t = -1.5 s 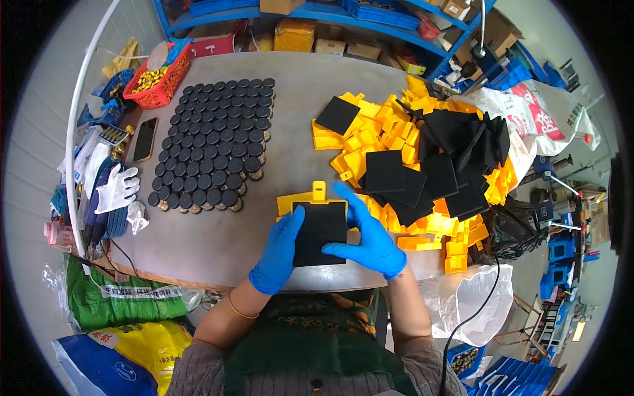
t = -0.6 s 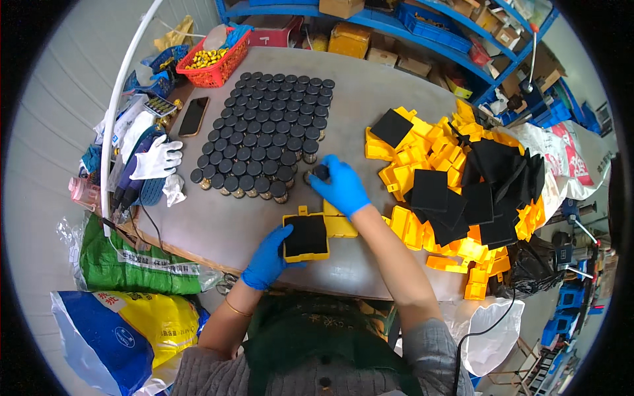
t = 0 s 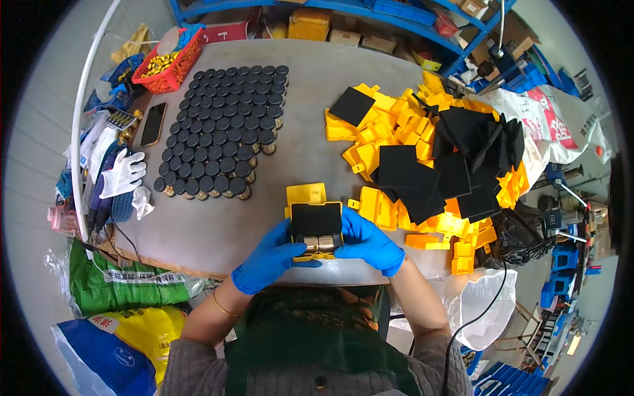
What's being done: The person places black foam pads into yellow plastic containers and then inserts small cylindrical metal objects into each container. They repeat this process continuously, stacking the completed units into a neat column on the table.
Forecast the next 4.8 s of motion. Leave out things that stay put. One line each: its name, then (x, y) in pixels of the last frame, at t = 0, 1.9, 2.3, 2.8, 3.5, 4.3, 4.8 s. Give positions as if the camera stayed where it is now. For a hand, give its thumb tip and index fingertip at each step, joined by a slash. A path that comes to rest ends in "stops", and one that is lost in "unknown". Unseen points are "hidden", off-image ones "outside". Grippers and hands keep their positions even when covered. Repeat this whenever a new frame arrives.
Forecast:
yellow plastic container: (316, 232) (311, 168) stops
yellow plastic container: hidden (356, 157) (315, 166) (326, 197) (331, 198) (264, 214) (291, 201)
black foam pad: (398, 165) (398, 165) (394, 164) (354, 216) (343, 232) (265, 213) (289, 190)
black-capped metal cylinder: (267, 140) (267, 140) (267, 140) (267, 140) (267, 140) (268, 139) (301, 210)
left hand: (306, 243)/(314, 221) (328, 210)/(313, 155) (314, 160)/(317, 150) (316, 190)/(336, 184) (321, 208)/(334, 196) (251, 213)/(263, 202) (275, 201)/(289, 188)
right hand: (335, 251)/(326, 210) (366, 156)/(363, 144) (373, 174)/(384, 144) (358, 201)/(358, 189) (345, 203)/(335, 182) (270, 148)/(269, 129) (318, 214)/(311, 187)

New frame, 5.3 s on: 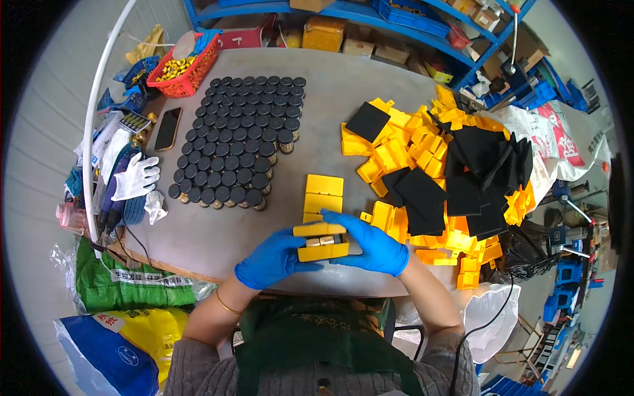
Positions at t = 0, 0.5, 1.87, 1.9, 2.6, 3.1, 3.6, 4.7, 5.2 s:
yellow plastic container: (321, 242) (325, 256) (334, 164) stops
yellow plastic container: (356, 143) (356, 143) (357, 143) (357, 143) (344, 158) (362, 176) (309, 209) (322, 219) (331, 249)
black foam pad: (368, 122) (368, 122) (373, 119) (374, 120) (357, 186) (361, 207) (309, 208) (321, 206) hidden
black-capped metal cylinder: (285, 140) (285, 140) (285, 140) (285, 140) (285, 140) (285, 140) (285, 140) (326, 228) hidden
left hand: (303, 237)/(323, 228) (330, 252)/(338, 248) (357, 142)/(346, 136) (352, 140)/(344, 134) (341, 178)/(345, 163) (349, 190)/(355, 178) (303, 226)/(307, 204) (313, 228)/(320, 205) (317, 229)/(342, 236)
right hand: (336, 257)/(326, 220) (334, 274)/(318, 238) (374, 135)/(371, 124) (376, 134)/(373, 122) (369, 185)/(384, 146) (366, 208)/(376, 169) (329, 176)/(334, 150) (341, 231)/(330, 191) (351, 260)/(336, 225)

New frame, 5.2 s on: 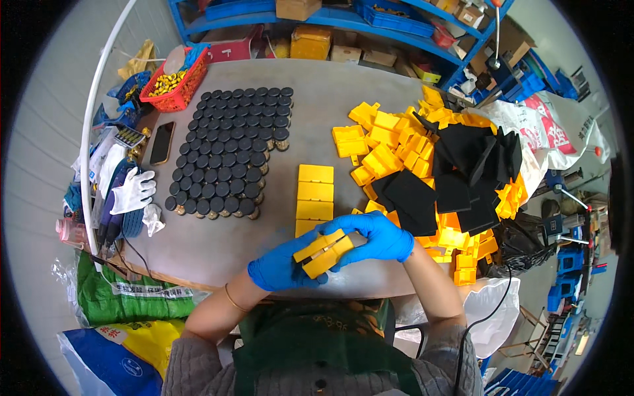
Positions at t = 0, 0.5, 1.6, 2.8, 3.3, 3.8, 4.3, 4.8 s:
yellow plastic container: (323, 252) (311, 236) (315, 156) stops
yellow plastic container: (349, 140) (349, 140) (309, 190) (340, 197) (341, 194) (297, 206) (284, 207) (315, 212)
black foam pad: (409, 196) (409, 196) (409, 196) (342, 227) (339, 229) (298, 205) (285, 203) (315, 200)
black-capped metal cylinder: (280, 138) (280, 138) (280, 138) (280, 138) (280, 138) (280, 138) (285, 152) (316, 224)
left hand: (308, 234)/(334, 239) (322, 240)/(324, 240) (290, 165)/(319, 171) (337, 221)/(334, 201) (325, 205)/(331, 201) (292, 221)/(292, 193) (267, 197)/(281, 194) (304, 221)/(312, 199)
right hand: (343, 262)/(326, 229) (320, 248)/(307, 218) (332, 206)/(333, 176) (353, 208)/(358, 180) (350, 215)/(353, 189) (306, 172)/(309, 148) (291, 160)/(293, 141) (331, 227)/(322, 187)

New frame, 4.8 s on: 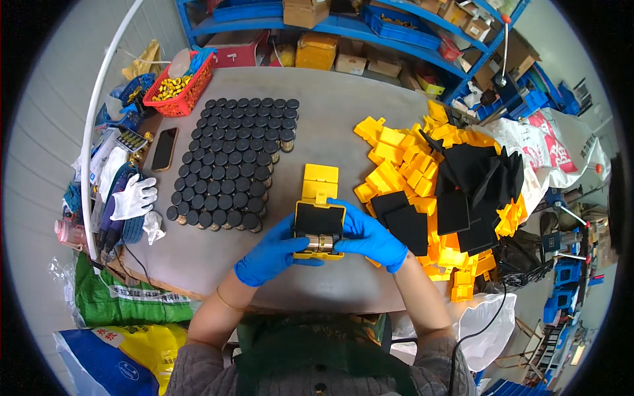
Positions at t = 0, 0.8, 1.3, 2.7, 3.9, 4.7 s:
yellow plastic container: (319, 231) (324, 259) (313, 204) (324, 157) stops
yellow plastic container: (385, 179) (385, 179) (385, 179) (359, 163) (357, 202) (300, 211)
black foam pad: hidden hidden hidden hidden (359, 234) (301, 212)
left hand: (308, 239)/(316, 217) (330, 258)/(337, 258) (319, 203)/(320, 189) (348, 169)/(365, 174) (351, 220)/(357, 206) (295, 216)/(296, 197)
right hand: (335, 247)/(326, 205) (330, 274)/(316, 237) (314, 214)/(309, 188) (371, 163)/(366, 151) (366, 210)/(371, 193) (305, 170)/(301, 159)

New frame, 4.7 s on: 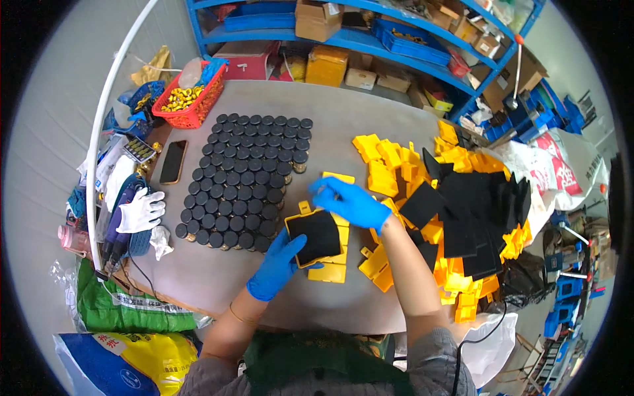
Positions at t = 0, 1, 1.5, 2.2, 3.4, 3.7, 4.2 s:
yellow plastic container: (313, 236) (339, 250) (337, 286) (329, 256) (341, 166) stops
yellow plastic container: (368, 148) (368, 148) (368, 148) (368, 148) (360, 142) (361, 195) (355, 246)
black foam pad: (314, 237) (338, 238) hidden hidden hidden hidden hidden
black foam pad: (422, 205) (422, 205) (422, 205) (422, 205) (422, 205) (404, 209) (369, 217)
black-capped metal cylinder: (300, 160) (340, 261) hidden hidden hidden hidden hidden
left hand: (308, 242)/(308, 221) (330, 260)/(336, 233) (330, 271)/(350, 270) (339, 263)/(342, 255) (341, 199)/(355, 196) (346, 188)/(358, 184) (348, 226)/(366, 217)
right hand: (319, 195)/(315, 183) (352, 262)/(343, 228) (356, 299)/(342, 264) (331, 269)/(320, 240) (354, 150)/(361, 128) (390, 194)/(407, 162) (376, 260)/(365, 246)

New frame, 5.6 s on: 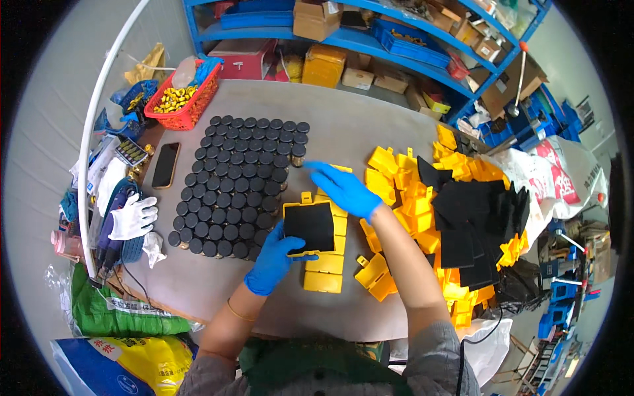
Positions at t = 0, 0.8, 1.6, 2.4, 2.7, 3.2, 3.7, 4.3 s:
yellow plastic container: (308, 228) (336, 243) (340, 296) (334, 172) (327, 159) (338, 161) stops
yellow plastic container: (383, 161) (383, 161) (383, 161) (383, 161) (383, 161) (351, 200) (361, 234) (362, 230)
black foam pad: (309, 228) (334, 229) hidden hidden hidden hidden hidden hidden
black foam pad: hidden hidden hidden hidden (454, 203) (454, 203) (467, 214) (365, 268)
black-capped metal cylinder: (298, 153) (341, 251) hidden hidden hidden hidden hidden hidden
left hand: (301, 237)/(304, 217) (320, 243)/(327, 220) (329, 274)/(352, 287) (322, 196)/(314, 167) (312, 212)/(309, 188) (342, 186)/(362, 187) (355, 248)/(371, 226) (358, 252)/(366, 236)
right hand: (314, 184)/(310, 170) (357, 261)/(358, 233) (358, 310)/(346, 275) (337, 186)/(338, 158) (338, 159)/(342, 145) (368, 211)/(377, 175) (444, 222)/(443, 205) (378, 244)/(391, 210)

